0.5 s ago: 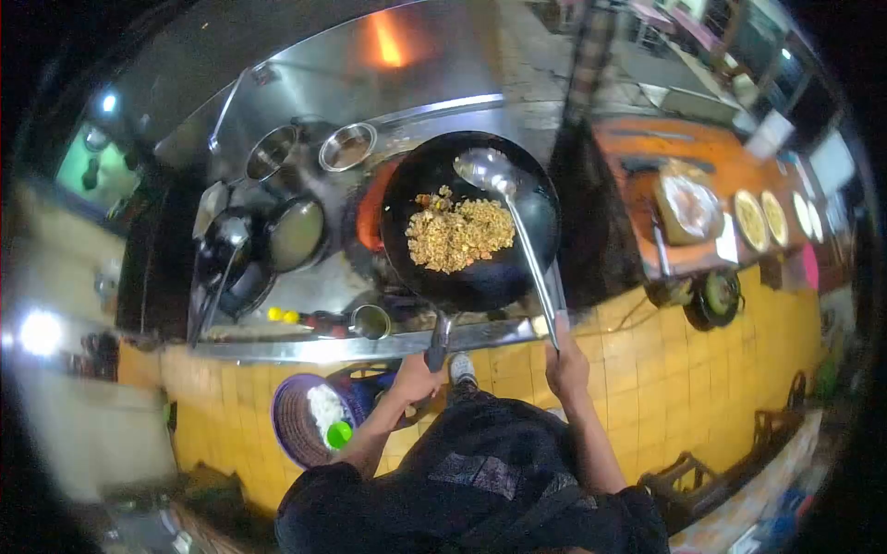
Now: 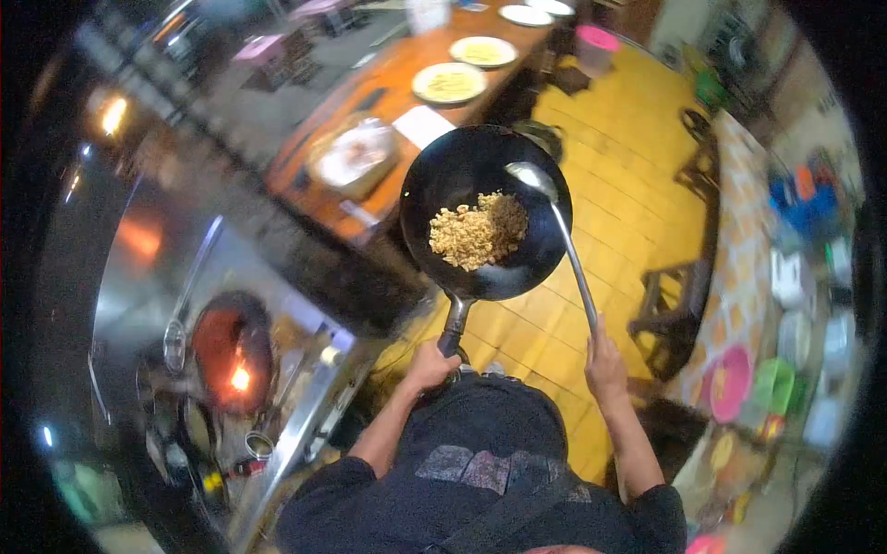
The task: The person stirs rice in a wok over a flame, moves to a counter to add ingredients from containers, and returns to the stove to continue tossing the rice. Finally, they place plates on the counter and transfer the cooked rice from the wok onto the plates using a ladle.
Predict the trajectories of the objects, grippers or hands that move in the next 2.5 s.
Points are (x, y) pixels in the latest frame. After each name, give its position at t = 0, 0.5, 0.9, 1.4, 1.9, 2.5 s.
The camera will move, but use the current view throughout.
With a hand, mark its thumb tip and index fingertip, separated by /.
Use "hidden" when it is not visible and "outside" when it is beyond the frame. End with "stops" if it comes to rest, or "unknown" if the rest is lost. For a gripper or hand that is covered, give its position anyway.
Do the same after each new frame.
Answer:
black wok: (486, 213) (638, 212) (628, 106) (557, 26) (512, 27) (516, 20)
long metal ladle: (565, 238) (639, 265) (656, 134) (607, 13) (570, 14) (568, 8)
fried rice: (477, 231) (626, 215) (624, 104) (558, 32) (516, 31) (523, 24)
left hand: (459, 357)/(451, 354) (590, 270)/(584, 271) (610, 170)/(607, 170) (596, 83)/(593, 82) (578, 72)/(577, 71) (591, 53)/(588, 54)
right hand: (589, 345)/(597, 322) (654, 307)/(645, 302) (685, 177)/(675, 173) (634, 33)/(623, 30) (599, 29)/(589, 25) (605, 18)/(593, 14)

